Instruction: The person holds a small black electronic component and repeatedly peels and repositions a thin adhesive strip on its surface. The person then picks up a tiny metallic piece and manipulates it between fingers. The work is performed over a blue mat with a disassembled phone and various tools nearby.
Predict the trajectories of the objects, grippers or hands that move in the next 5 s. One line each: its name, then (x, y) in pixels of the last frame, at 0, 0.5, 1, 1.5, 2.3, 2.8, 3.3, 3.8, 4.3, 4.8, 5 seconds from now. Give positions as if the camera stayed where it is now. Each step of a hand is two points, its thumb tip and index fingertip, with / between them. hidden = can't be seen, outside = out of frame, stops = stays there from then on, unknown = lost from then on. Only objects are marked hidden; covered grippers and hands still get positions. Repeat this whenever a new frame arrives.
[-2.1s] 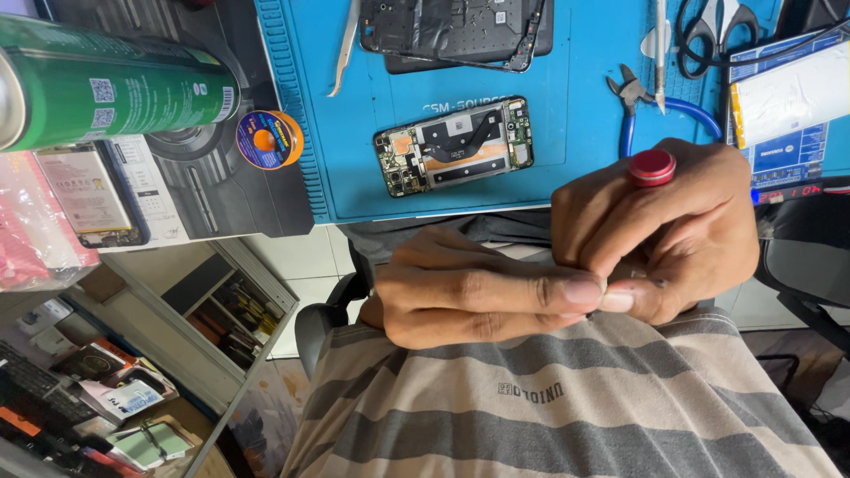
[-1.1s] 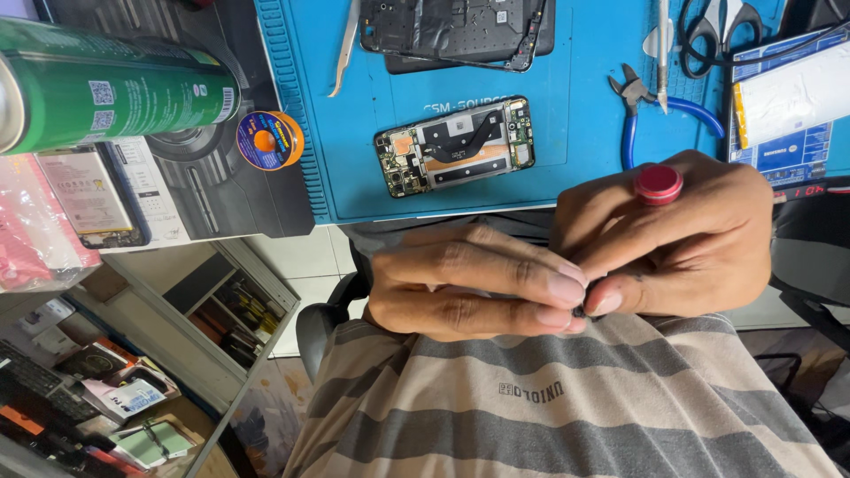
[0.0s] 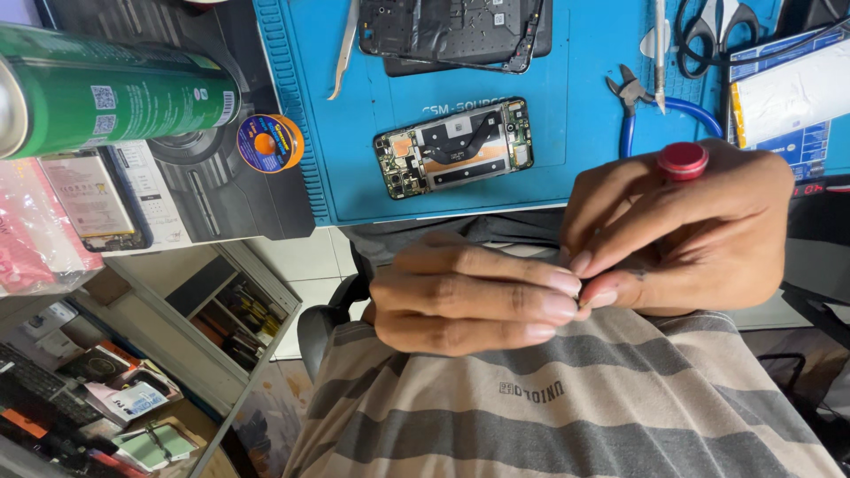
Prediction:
red-capped precision screwdriver: (679, 167) (724, 195) (619, 114) (535, 105) stops
small black circuit board: (576, 304) (566, 292) (438, 125) (401, 102) (415, 103) (461, 166) (487, 208) (494, 212) (491, 204) (489, 214) (492, 218)
thin gray teardrop pry pick: (653, 40) (653, 40) (653, 40) hidden hidden (518, 114) (540, 195) (518, 209) (500, 208) (504, 217) (508, 227)
left hand: (565, 323)/(539, 323) (551, 306)/(521, 291) (423, 126)/(431, 123) (394, 99)/(397, 85) (417, 110)/(422, 88) (459, 168)/(456, 138) (483, 220)/(457, 183) (484, 228)/(454, 194) stops
right hand: (589, 293)/(586, 252) (603, 285)/(608, 253) (553, 129)/(549, 92) (527, 38)/outside (531, 8)/outside (535, 119)/(553, 106) (563, 196)/(588, 188) (536, 202)/(560, 206) (529, 207)/(540, 188) (526, 210)/(548, 196) (521, 219)/(549, 219)

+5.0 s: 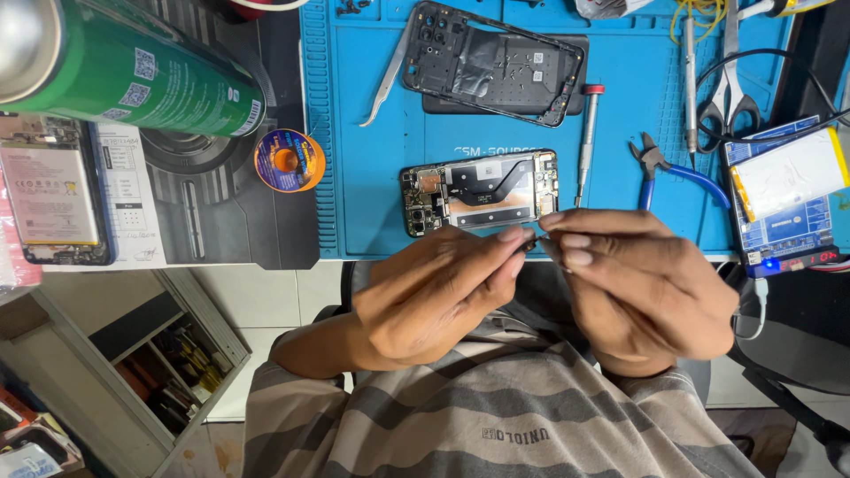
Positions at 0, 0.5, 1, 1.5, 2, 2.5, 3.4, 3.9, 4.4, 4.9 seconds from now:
small black circuit board: (529, 244) (542, 251) (552, 265) (546, 276) (530, 286) (518, 282) (509, 278) (509, 283) (539, 283) (550, 291)
thin gray teardrop pry pick: (554, 251) (566, 258) (570, 274) (567, 280) (580, 298) (564, 298) (567, 290) (554, 296) (568, 301) (578, 304)
left hand: (516, 252)/(508, 218) (520, 280)/(525, 256) (527, 291)/(531, 270) (521, 278)/(530, 261) (523, 285)/(531, 251) (524, 285)/(520, 244) (526, 284)/(522, 243) (524, 285)/(521, 249) (526, 287)/(529, 262) (532, 318)/(538, 295)
right hand: (549, 249)/(580, 249) (581, 255)/(596, 244) (573, 295)/(589, 277) (594, 265)/(599, 253) (595, 320)/(613, 291) (547, 310)/(585, 292) (554, 308)/(586, 283) (546, 305)/(574, 298) (548, 302)/(588, 302) (560, 304)/(605, 299)

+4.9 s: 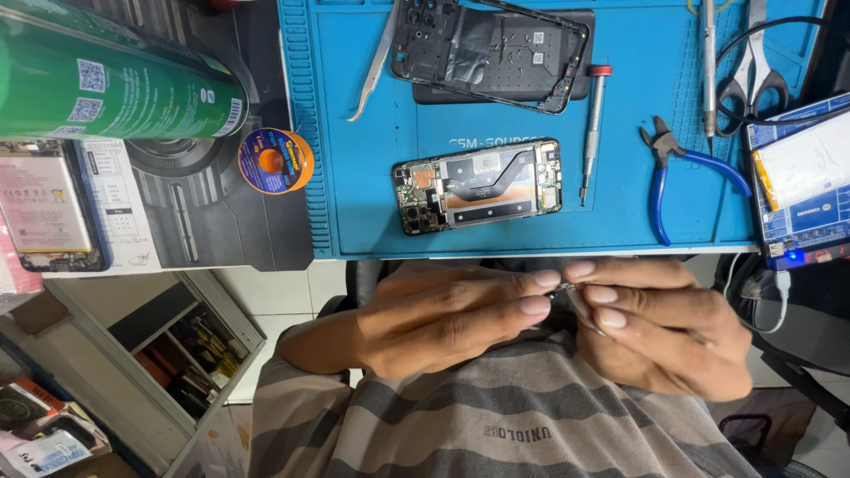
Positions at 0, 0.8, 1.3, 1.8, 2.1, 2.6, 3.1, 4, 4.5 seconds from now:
small black circuit board: (551, 295) (550, 298) (551, 306) (538, 293) (503, 291) (494, 298) (486, 303) (508, 304) (540, 302)
thin gray teardrop pry pick: (582, 307) (585, 310) (578, 326) (588, 303) (572, 285) (564, 292) (556, 291) (563, 301) (565, 304)
left hand: (531, 324)/(534, 305) (517, 326)/(528, 294) (520, 328)/(533, 297) (528, 309)/(528, 268) (526, 293)/(515, 240) (521, 301)/(507, 246) (526, 302)/(511, 257) (525, 318)/(517, 261) (516, 338)/(515, 285)
right hand: (563, 305)/(612, 301) (591, 331)/(612, 298) (588, 348)/(593, 328) (596, 332)/(614, 314) (612, 290)/(601, 271) (597, 301)/(580, 279) (591, 318)/(568, 284) (581, 306)/(572, 284) (608, 312)/(578, 289)

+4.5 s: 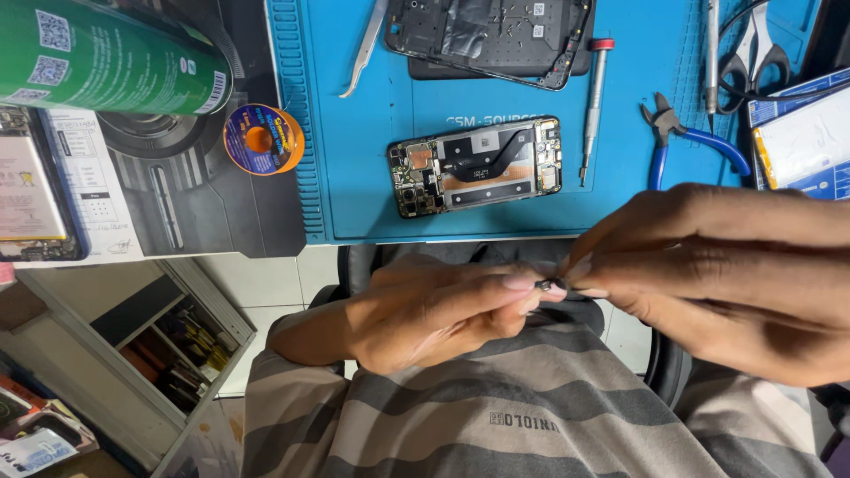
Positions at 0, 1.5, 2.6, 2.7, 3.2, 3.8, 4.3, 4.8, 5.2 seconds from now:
small black circuit board: (545, 285) (525, 279) (512, 263) (510, 261) (509, 262) (505, 260) (503, 258) (490, 254) (501, 264)
thin gray teardrop pry pick: (571, 287) (571, 277) (561, 268) (559, 269) (563, 262) (553, 265) (557, 251) (560, 268) (551, 276)
left hand: (518, 325)/(519, 267) (518, 303)/(513, 252) (514, 281)/(508, 237) (514, 277)/(509, 234) (521, 273)/(512, 234) (514, 272)/(499, 233) (517, 271)/(511, 233) (500, 266)/(494, 230) (515, 276)/(501, 244)
right hand: (617, 295)/(586, 270) (582, 295)/(584, 268) (562, 270)/(580, 267) (561, 268)/(586, 252) (578, 260)/(591, 246) (563, 268)/(581, 250) (573, 250)/(585, 230) (557, 267)/(580, 252) (550, 284)/(567, 276)

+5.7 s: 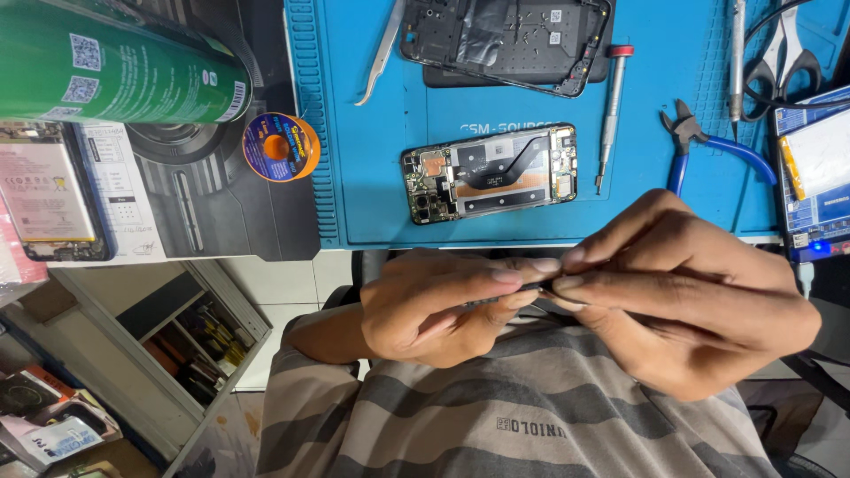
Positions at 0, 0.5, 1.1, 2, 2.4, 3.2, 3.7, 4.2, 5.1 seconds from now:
small black circuit board: (518, 289) (506, 280) (504, 264) (523, 247) (424, 90) (461, 119) stops
thin gray teardrop pry pick: (554, 288) (559, 277) (569, 286) (554, 240) (656, 170) (675, 191) (703, 149) (738, 97) (738, 97)
tiny metallic piece: hidden hidden hidden (552, 249) (609, 181) (632, 193) (622, 162) (693, 269) (706, 317)
left hand: (528, 291)/(517, 265) (530, 287)/(514, 249) (531, 264)/(515, 226) (524, 241)/(513, 209) (431, 87)/(431, 66) (615, 199)/(639, 186) (603, 170)/(618, 167) (674, 261)/(669, 244) (698, 330)/(709, 306)
right hand: (555, 288)/(577, 266) (575, 269)/(587, 253) (549, 283)/(580, 268) (539, 245)/(569, 226) (631, 172)/(629, 166) (634, 187)/(648, 172) (672, 80)/(677, 52) (740, 267)/(758, 236) (709, 306)/(718, 291)

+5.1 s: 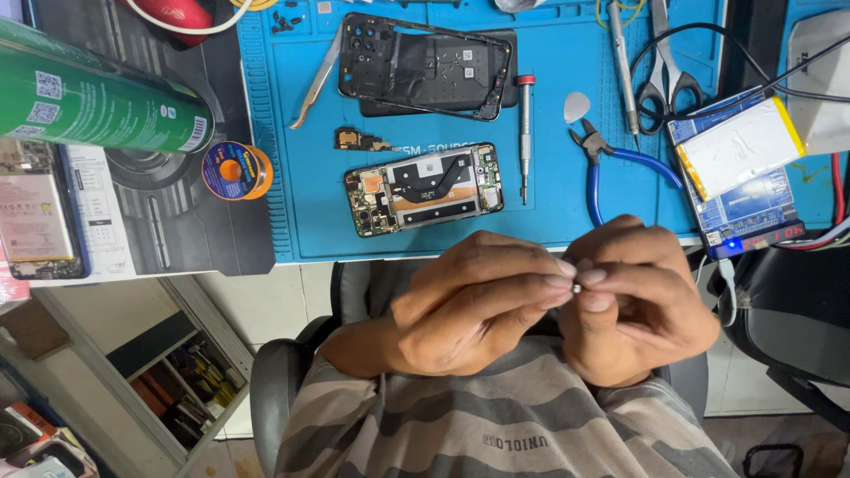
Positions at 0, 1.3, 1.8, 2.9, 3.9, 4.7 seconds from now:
tiny metallic piece: (576, 288) (590, 273) (575, 277) (581, 282) (567, 297) (571, 292)
left hand: (569, 300)/(560, 273) (568, 284)/(576, 264) (559, 277)/(562, 264) (573, 285)/(580, 267) (565, 286)/(565, 271) (555, 296)/(561, 273)
right hand: (581, 280)/(595, 269) (596, 270)/(581, 277) (587, 266)/(610, 252) (577, 265)/(593, 257) (570, 288)/(579, 266) (577, 275)/(585, 260)

